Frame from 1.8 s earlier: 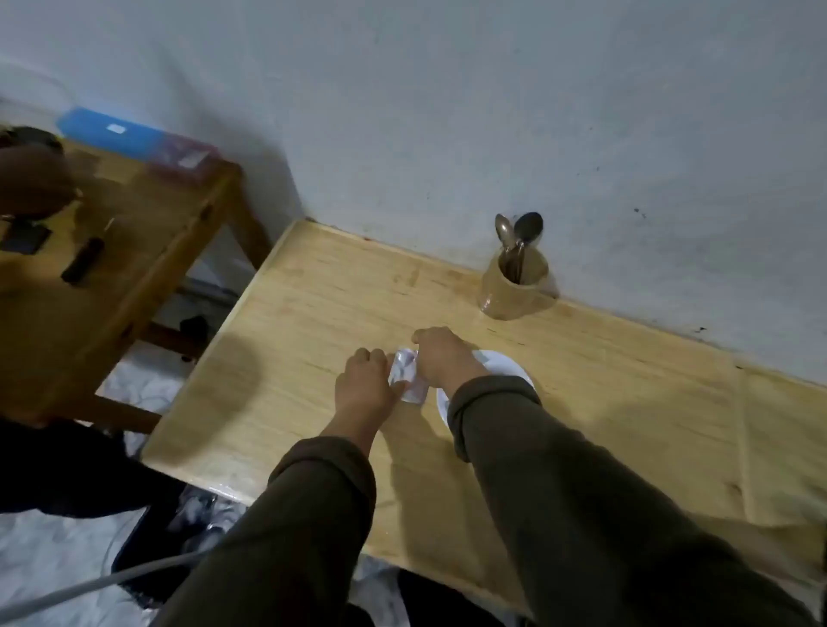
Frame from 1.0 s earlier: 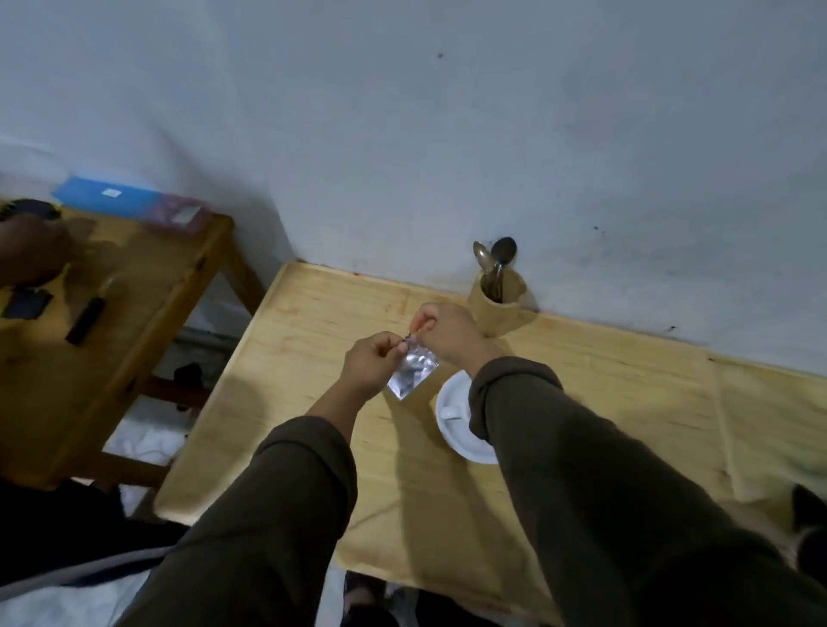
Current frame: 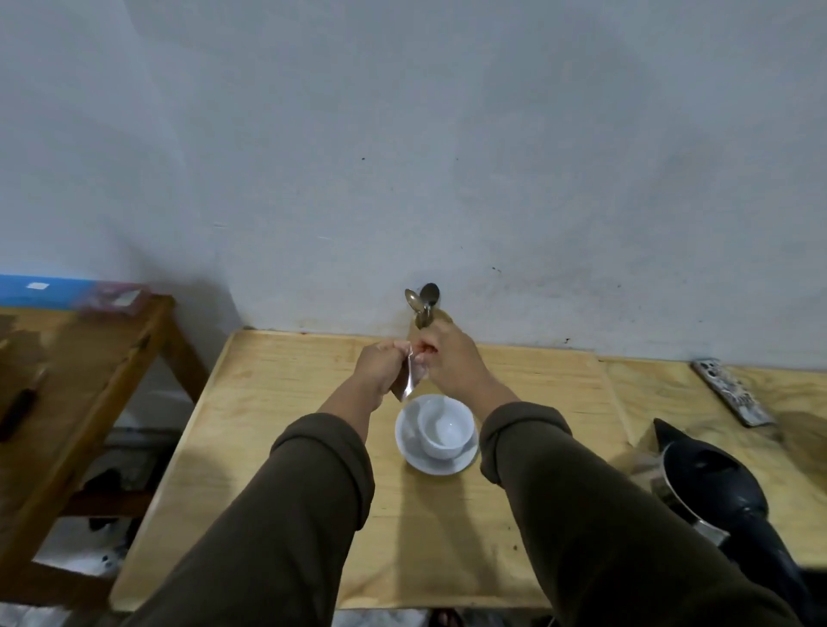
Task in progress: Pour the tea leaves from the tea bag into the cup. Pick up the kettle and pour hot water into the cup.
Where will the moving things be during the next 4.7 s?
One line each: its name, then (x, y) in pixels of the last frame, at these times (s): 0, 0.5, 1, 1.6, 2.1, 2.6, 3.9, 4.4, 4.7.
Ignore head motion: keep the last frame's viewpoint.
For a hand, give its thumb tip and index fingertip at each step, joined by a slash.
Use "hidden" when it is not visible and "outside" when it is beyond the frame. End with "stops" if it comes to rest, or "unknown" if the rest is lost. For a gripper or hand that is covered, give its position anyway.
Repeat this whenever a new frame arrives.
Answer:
silver foil tea sachet: (408, 375) (432, 389) (436, 407) (450, 401) (450, 404) (452, 403) (371, 421) (368, 434) (368, 435)
left hand: (406, 352)/(420, 355) (425, 374)/(433, 386) (432, 405)/(430, 409) (443, 378)/(441, 395) (456, 384)/(445, 388) (459, 386)/(449, 386) (358, 435)/(361, 434) (357, 444)/(352, 438) (375, 471)/(358, 447)
right hand: (425, 355)/(420, 359) (459, 387)/(454, 391) (448, 418)/(443, 408) (461, 407)/(471, 417) (466, 411)/(468, 414) (458, 410)/(471, 415) (381, 428)/(379, 426) (385, 431)/(382, 427) (431, 421)/(430, 414)

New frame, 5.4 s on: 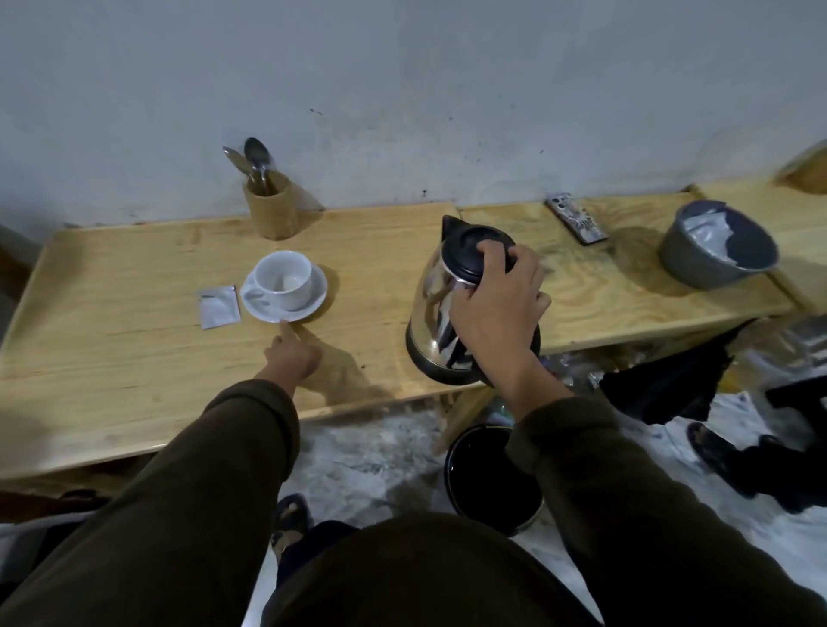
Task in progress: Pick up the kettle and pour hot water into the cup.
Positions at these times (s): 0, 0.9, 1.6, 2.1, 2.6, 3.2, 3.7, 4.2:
steel and black electric kettle: (463, 304) (458, 297) (388, 287) (384, 296) (379, 295) (378, 298) (375, 300) (372, 301)
left hand: (314, 347)/(280, 320) (315, 342)/(283, 319) (247, 288)/(256, 317) (253, 284)/(260, 310) stops
right hand: (470, 288)/(482, 249) (479, 284)/(492, 283) (362, 245)/(383, 240) (333, 241)/(351, 228) (329, 239)/(346, 220) (330, 245)/(347, 226) (331, 248)/(350, 230) (334, 250)/(351, 235)

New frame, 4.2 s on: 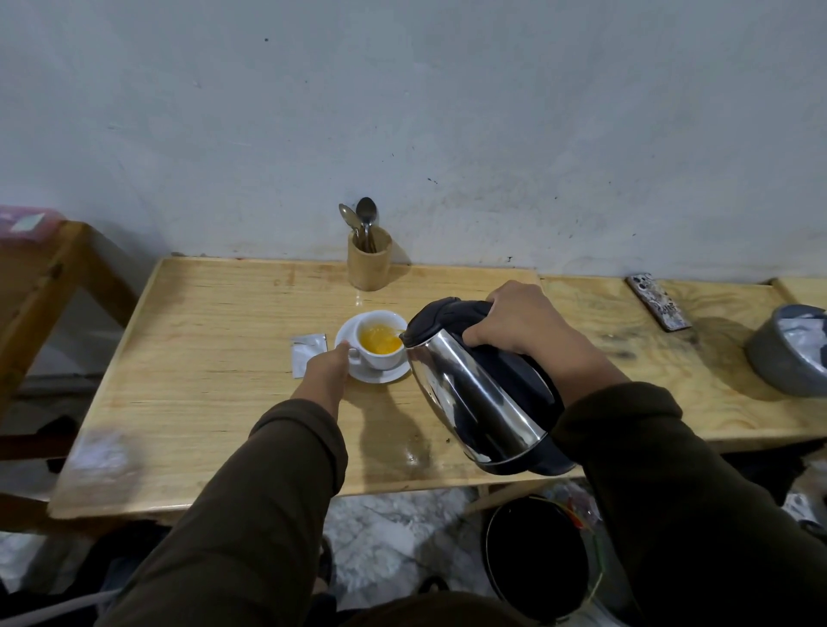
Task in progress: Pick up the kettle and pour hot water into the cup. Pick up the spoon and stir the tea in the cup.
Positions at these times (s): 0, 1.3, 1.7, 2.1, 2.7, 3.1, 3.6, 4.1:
steel and black electric kettle: (481, 385) (580, 391) (576, 399) (574, 399) (598, 385) stops
metal spoon: (355, 228) (355, 228) (355, 228) (355, 228) (355, 228) (355, 228) (357, 226) (361, 202)
left hand: (349, 340)/(344, 358) (399, 396)/(370, 372) (403, 397)/(367, 373) (404, 396)/(371, 374) (344, 356)/(332, 359) (343, 336)/(335, 347) (355, 337)/(354, 341) (362, 326)/(355, 342)
right hand: (469, 342)/(492, 332) (631, 403)/(644, 406) (624, 424)/(640, 431) (627, 417)/(658, 410) (417, 338)/(420, 331) (385, 257)/(381, 265) (359, 223)/(374, 233) (361, 204)/(360, 209)

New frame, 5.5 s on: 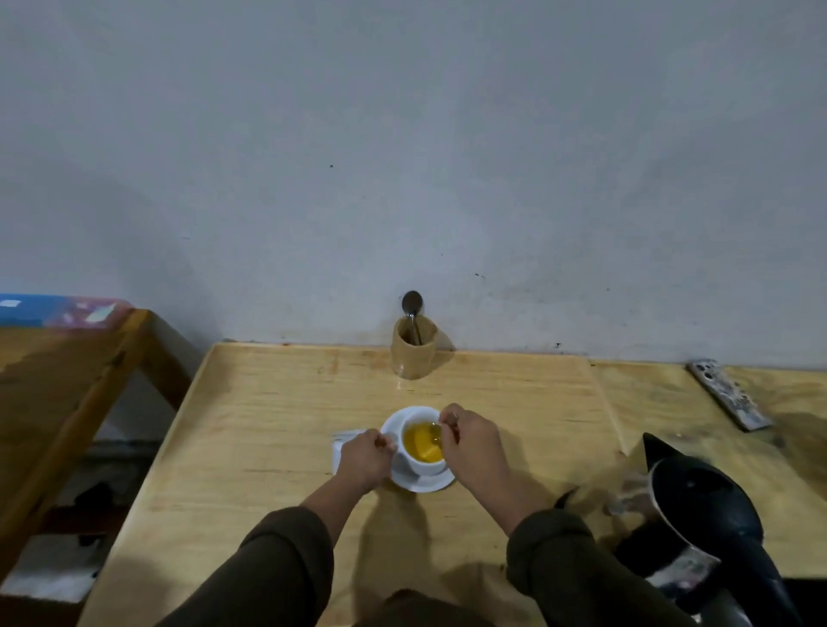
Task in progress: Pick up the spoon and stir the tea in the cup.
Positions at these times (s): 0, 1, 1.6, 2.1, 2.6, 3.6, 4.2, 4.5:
right hand: (447, 421)/(443, 422) (439, 423)/(430, 428) (436, 421)/(435, 432) (431, 424)/(426, 432) (437, 427)/(426, 427) (441, 421)/(431, 419) (437, 427)/(427, 426) (445, 412)/(439, 413)

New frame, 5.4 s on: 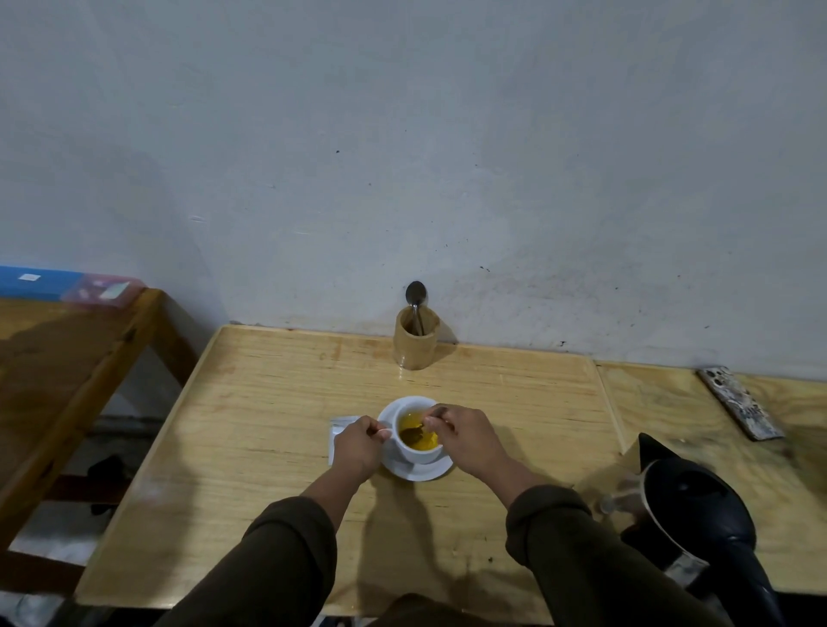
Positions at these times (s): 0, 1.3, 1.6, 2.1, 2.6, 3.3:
metal spoon: (424, 427) (433, 482) (441, 489) (488, 472) (480, 474) (487, 470)
right hand: (429, 415)/(423, 418) (429, 501)/(425, 497) (429, 515)/(443, 505) (486, 488)/(485, 487) (483, 486)/(481, 485) (476, 486)/(480, 500)

